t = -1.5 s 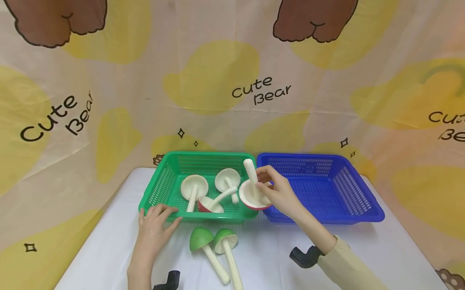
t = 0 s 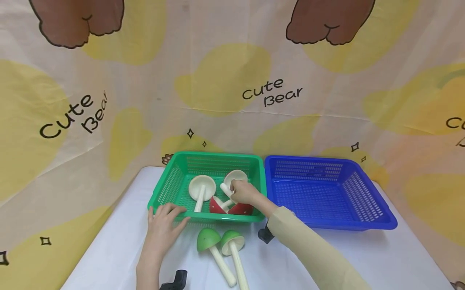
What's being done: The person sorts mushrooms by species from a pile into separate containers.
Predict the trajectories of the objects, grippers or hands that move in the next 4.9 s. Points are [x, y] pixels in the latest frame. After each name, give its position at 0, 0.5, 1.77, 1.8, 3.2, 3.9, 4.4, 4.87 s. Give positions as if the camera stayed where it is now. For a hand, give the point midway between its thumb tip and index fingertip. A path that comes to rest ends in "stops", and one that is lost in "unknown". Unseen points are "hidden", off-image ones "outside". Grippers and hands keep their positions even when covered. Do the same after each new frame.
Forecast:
left hand: [184, 216] [184, 216] [183, 215] [183, 215] [235, 246] [244, 275] [238, 275] [239, 275]
right hand: [229, 195] [232, 187] [260, 189] [262, 189] [332, 215] [346, 222] [351, 225] [351, 225]

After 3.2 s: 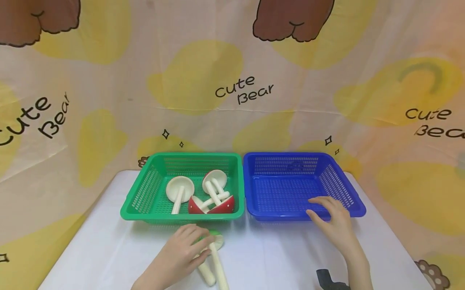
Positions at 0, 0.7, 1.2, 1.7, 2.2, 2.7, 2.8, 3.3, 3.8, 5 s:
green-capped toy mushroom: [216, 255] [216, 255] [215, 255] [218, 254] [227, 253] [249, 248] [253, 247] [263, 227] [271, 203] [276, 190]
left hand: [211, 245] [222, 274] [217, 275] [217, 274] [231, 270] [258, 264] [263, 262] [272, 243] [280, 217] [281, 197]
right hand: [306, 207] [319, 214] [324, 216] stops

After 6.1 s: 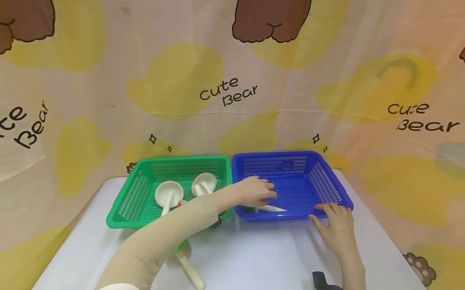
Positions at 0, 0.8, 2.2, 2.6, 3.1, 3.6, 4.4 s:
green-capped toy mushroom: [183, 259] [183, 259] [183, 259] [182, 257] [184, 256] [191, 249] [238, 235]
left hand: [269, 202] [244, 233] [195, 275] [190, 273] [191, 269] [202, 260] [248, 247]

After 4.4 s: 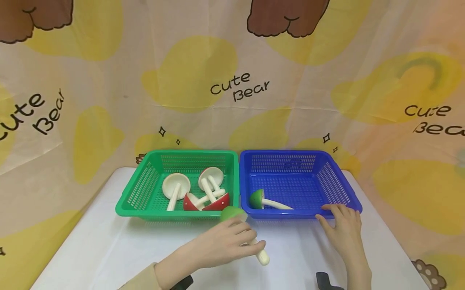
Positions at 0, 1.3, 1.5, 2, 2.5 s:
green-capped toy mushroom: [243, 231] [271, 178] [272, 176] [273, 181] hidden
left hand: [253, 243] [279, 190] [281, 188] [283, 194] unknown

